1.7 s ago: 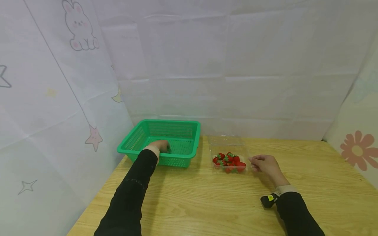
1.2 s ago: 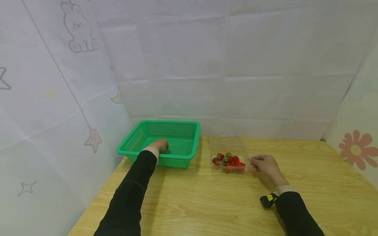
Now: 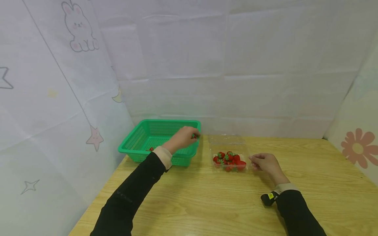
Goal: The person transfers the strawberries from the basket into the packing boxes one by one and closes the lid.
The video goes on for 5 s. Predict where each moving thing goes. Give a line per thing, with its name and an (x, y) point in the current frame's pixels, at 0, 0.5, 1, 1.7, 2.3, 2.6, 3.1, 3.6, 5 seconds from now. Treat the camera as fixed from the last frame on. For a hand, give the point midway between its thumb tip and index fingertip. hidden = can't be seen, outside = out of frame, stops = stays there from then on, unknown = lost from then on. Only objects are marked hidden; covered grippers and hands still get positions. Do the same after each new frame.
red strawberry: (194, 136) (219, 147) hidden hidden hidden hidden (224, 162) (224, 162) hidden
left hand: (203, 140) (227, 152) (231, 162) (230, 167) (230, 167) (229, 166) (227, 159) (204, 141) (167, 149)

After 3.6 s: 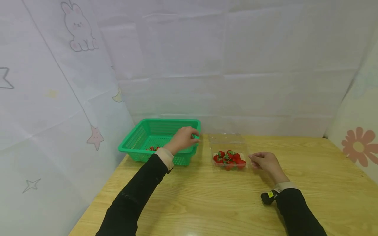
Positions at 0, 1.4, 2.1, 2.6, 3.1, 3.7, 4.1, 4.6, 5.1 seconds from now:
red strawberry: (158, 148) hidden hidden hidden hidden (175, 142) (200, 140) (226, 152) (229, 157)
left hand: (204, 140) (167, 148) (166, 152) (166, 150) (168, 146) (180, 145) (206, 144) (232, 156) (235, 162)

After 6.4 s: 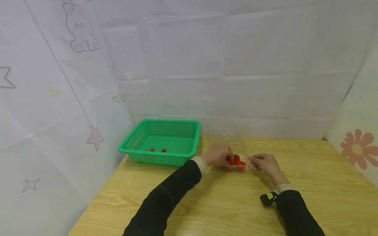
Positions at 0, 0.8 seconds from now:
left hand: (235, 165) (223, 152)

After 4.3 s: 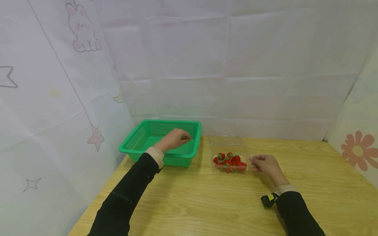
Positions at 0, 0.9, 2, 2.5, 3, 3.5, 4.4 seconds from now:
red strawberry: (187, 139) (217, 150) hidden hidden (217, 161) stops
left hand: (193, 142) (226, 154) (225, 161) (225, 161) (224, 159) (205, 147) (160, 148)

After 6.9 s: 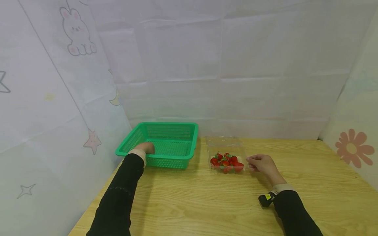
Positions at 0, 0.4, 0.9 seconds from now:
red strawberry: hidden (159, 152) (177, 141)
left hand: (158, 153) (165, 153) (183, 144)

